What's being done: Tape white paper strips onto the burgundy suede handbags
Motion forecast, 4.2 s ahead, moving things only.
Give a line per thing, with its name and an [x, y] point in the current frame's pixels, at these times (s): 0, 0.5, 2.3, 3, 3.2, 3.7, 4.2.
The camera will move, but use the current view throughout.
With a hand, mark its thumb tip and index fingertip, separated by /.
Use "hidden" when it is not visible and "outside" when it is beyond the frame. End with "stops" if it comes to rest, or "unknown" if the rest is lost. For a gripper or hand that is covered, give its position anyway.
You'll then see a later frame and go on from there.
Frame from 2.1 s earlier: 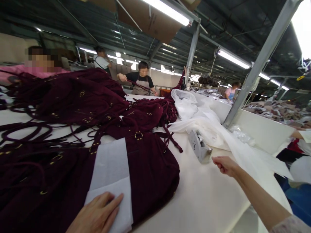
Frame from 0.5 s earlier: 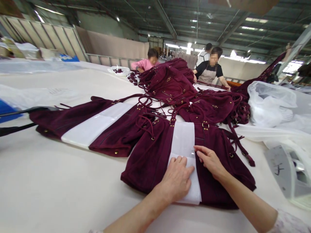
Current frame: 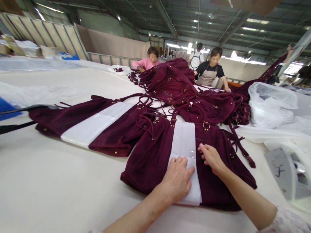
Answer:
piece of clear tape: [194, 154] [193, 161] hidden hidden hidden hidden hidden
piece of clear tape: hidden hidden [304, 198] [175, 156] [175, 157] [177, 154] [176, 154]
left hand: [190, 179]/[192, 174] [191, 181]/[193, 171] [186, 165]/[189, 162] [187, 186]/[183, 178] [187, 187]/[183, 179] [187, 189]/[183, 181] [186, 189]/[183, 179]
right hand: [199, 145]/[197, 151] [192, 151]/[195, 152] [310, 204]/outside [174, 153]/[176, 156] [175, 151]/[177, 154] [179, 147]/[182, 150] [177, 147]/[177, 150]

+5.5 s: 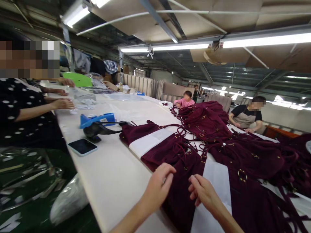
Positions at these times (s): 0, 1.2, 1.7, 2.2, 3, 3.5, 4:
burgundy suede handbag with white paper band: [216, 191] [217, 194] [215, 199] [216, 200] [210, 200] [223, 195] [214, 177]
left hand: [173, 176]/[178, 177] [188, 171]/[187, 175] [182, 170]/[180, 172] unknown
right hand: [189, 177]/[187, 180] [173, 191]/[175, 176] [173, 198]/[167, 179] [167, 200]/[159, 184] [160, 217]/[154, 189] unknown

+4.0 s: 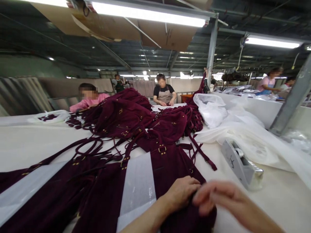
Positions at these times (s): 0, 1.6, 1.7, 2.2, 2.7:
burgundy suede handbag with white paper band: [141, 194] [140, 198] [140, 201] [141, 199] [138, 205]
left hand: [194, 193]/[204, 190] [196, 178]/[194, 180] [197, 180]/[196, 182] [205, 193]/[208, 194] [210, 216]/[207, 184]

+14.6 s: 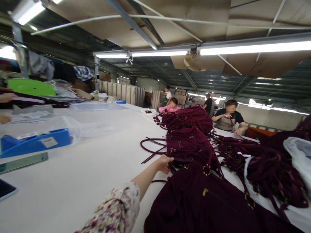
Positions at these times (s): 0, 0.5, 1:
burgundy suede handbag: [189, 148] [172, 144] [183, 151]
left hand: [177, 157]/[173, 159] [156, 137]/[154, 134] [160, 216]/[171, 198]

